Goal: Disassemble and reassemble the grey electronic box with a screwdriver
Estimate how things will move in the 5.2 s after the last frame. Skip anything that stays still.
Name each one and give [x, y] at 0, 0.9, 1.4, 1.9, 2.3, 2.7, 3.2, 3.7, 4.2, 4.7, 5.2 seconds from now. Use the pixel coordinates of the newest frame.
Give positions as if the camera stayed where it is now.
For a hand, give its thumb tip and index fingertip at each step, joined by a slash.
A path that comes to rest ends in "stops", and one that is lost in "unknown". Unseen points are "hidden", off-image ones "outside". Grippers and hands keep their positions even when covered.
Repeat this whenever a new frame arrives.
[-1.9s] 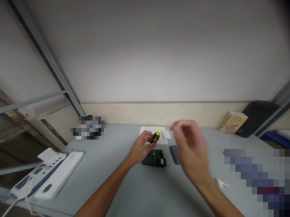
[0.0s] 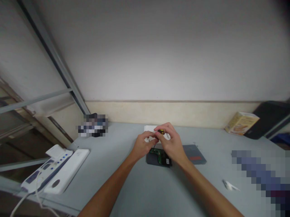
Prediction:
left hand: [159, 138]/[158, 137] [159, 139]/[159, 137] [156, 138]/[158, 135] [152, 141]/[158, 143] stops
right hand: [158, 131]/[154, 129] [160, 131]/[156, 127] [161, 131]/[156, 127] [161, 130]/[160, 128] [163, 130]/[160, 128] [162, 132]/[158, 129] [164, 131]/[158, 128] [162, 132]/[159, 130] stops

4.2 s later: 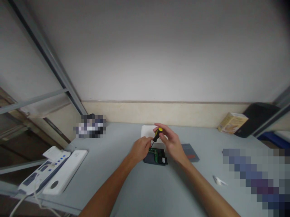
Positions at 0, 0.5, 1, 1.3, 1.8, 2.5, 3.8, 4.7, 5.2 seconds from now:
left hand: [149, 141]/[154, 144] [149, 141]/[154, 142] [149, 141]/[154, 143] [149, 142]/[155, 144] [149, 142]/[155, 142] [149, 145]/[155, 145] [148, 149]/[155, 146] stops

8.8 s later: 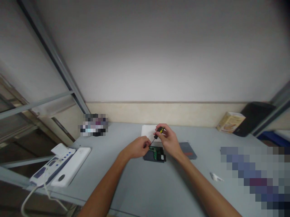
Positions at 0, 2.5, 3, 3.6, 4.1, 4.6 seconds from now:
black and yellow screwdriver: [158, 134] hidden hidden [205, 157] [172, 164] [174, 170]
green circuit board: [156, 153] [158, 146] [161, 171] [161, 168] [160, 167] [159, 166]
left hand: [147, 147]/[151, 148] [164, 155]/[163, 140] [169, 192]/[169, 164] [167, 184]/[166, 160] [166, 181]/[164, 159] [151, 162]/[151, 153]

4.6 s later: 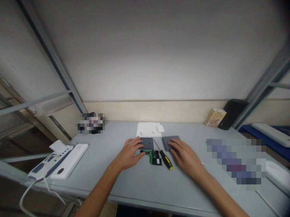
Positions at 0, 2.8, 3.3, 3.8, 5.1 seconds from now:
black and yellow screwdriver: [165, 159] [165, 159] [165, 159] [165, 159] [167, 149]
green circuit board: [153, 157] [153, 157] [153, 157] [153, 157] [153, 147]
left hand: [145, 153]/[146, 146] [134, 141]/[137, 141] [134, 141]/[137, 141] [137, 142]/[140, 141] [140, 149]/[141, 135]

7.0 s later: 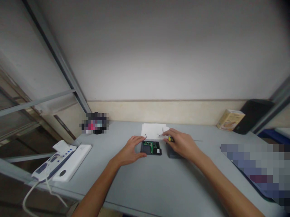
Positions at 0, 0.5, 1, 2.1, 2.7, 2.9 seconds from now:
black and yellow screwdriver: [173, 139] [187, 125] [177, 130] stops
left hand: [146, 155]/[147, 139] [161, 158]/[161, 144] stops
right hand: [166, 140]/[162, 134] [182, 121]/[179, 119] [176, 125]/[176, 127] stops

